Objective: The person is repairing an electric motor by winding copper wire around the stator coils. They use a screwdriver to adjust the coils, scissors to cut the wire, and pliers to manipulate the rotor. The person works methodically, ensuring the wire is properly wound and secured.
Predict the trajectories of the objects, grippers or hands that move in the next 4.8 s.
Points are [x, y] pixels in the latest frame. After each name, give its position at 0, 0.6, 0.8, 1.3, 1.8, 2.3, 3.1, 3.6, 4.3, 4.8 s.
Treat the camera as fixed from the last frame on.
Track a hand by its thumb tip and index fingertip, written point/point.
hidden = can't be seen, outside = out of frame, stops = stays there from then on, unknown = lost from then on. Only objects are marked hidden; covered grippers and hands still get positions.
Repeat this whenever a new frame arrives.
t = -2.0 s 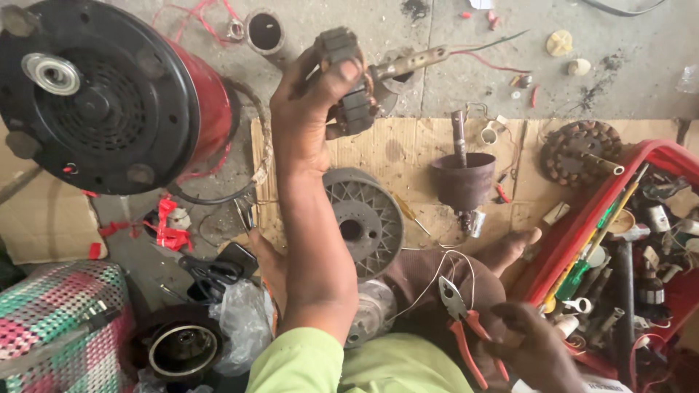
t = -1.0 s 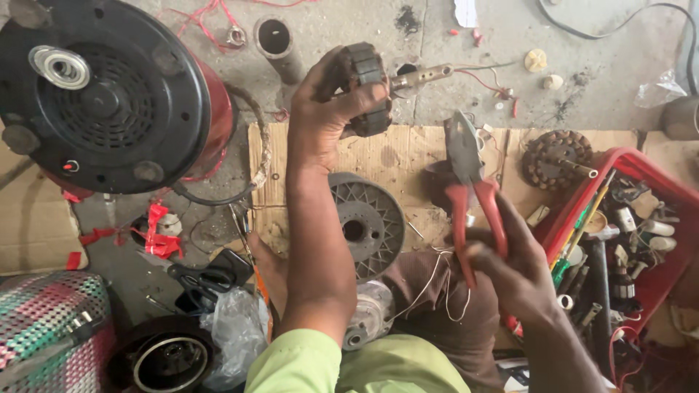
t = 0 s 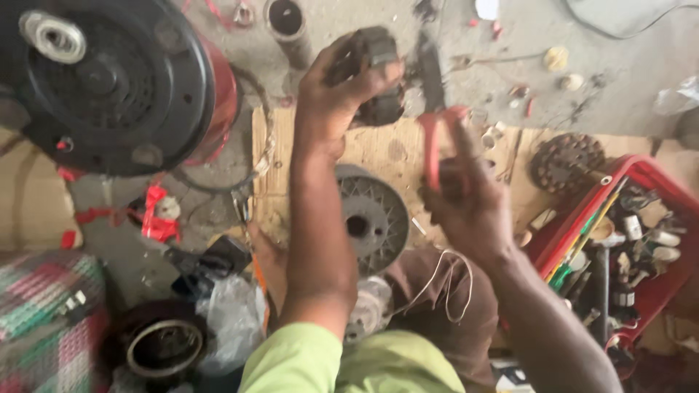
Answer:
red-handled pliers: [441, 118] [451, 113] [444, 114] [434, 122] [497, 96] [465, 115] [582, 131] [456, 109] [459, 112] [443, 119]
left hand: [388, 73]/[370, 34] [400, 96]/[363, 31] [400, 111]/[366, 32] [400, 125]/[367, 30] [402, 129]/[370, 34] [407, 125]/[372, 30] [406, 132]/[374, 33] stops
right hand: [427, 188]/[468, 120] [434, 195]/[477, 124] [430, 191]/[471, 115] [427, 189]/[459, 122] [465, 184]/[529, 103] [445, 193]/[494, 123] [468, 153]/[559, 94] [445, 192]/[488, 108] [443, 196]/[485, 119] [434, 175]/[462, 141]

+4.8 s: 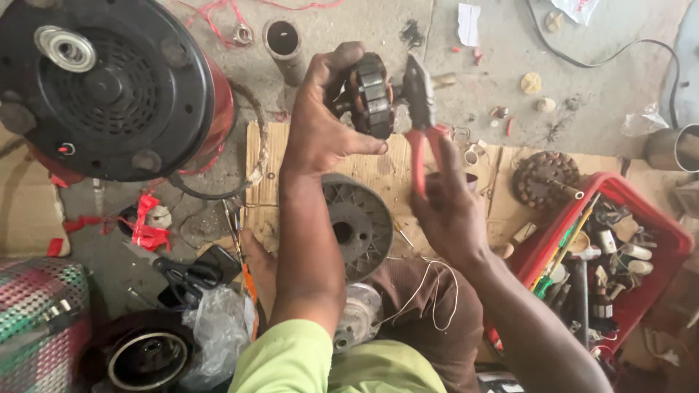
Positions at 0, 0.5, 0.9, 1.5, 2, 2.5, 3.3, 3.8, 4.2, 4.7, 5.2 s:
red-handled pliers: [426, 133] [471, 107] [460, 107] [457, 98] [448, 103] [445, 107] [603, 174] [432, 133] [439, 143] [467, 115] [426, 137]
left hand: [389, 148]/[361, 56] [392, 147]/[370, 57] [396, 148]/[371, 57] [398, 144]/[372, 58] [339, 79]/[308, 44] [363, 72]/[375, 71] [376, 102]/[357, 51] [379, 88]/[373, 59] [376, 85]/[377, 62] [386, 120]/[362, 50] [390, 137]/[365, 59]
right hand: [418, 186]/[444, 154] [445, 190]/[498, 119] [446, 184]/[486, 110] [436, 174]/[484, 102] [432, 170]/[473, 111] [428, 178]/[466, 115] [432, 190]/[467, 154] [419, 198]/[455, 135] [414, 189]/[451, 141] [446, 196]/[496, 124] [422, 203]/[449, 147]

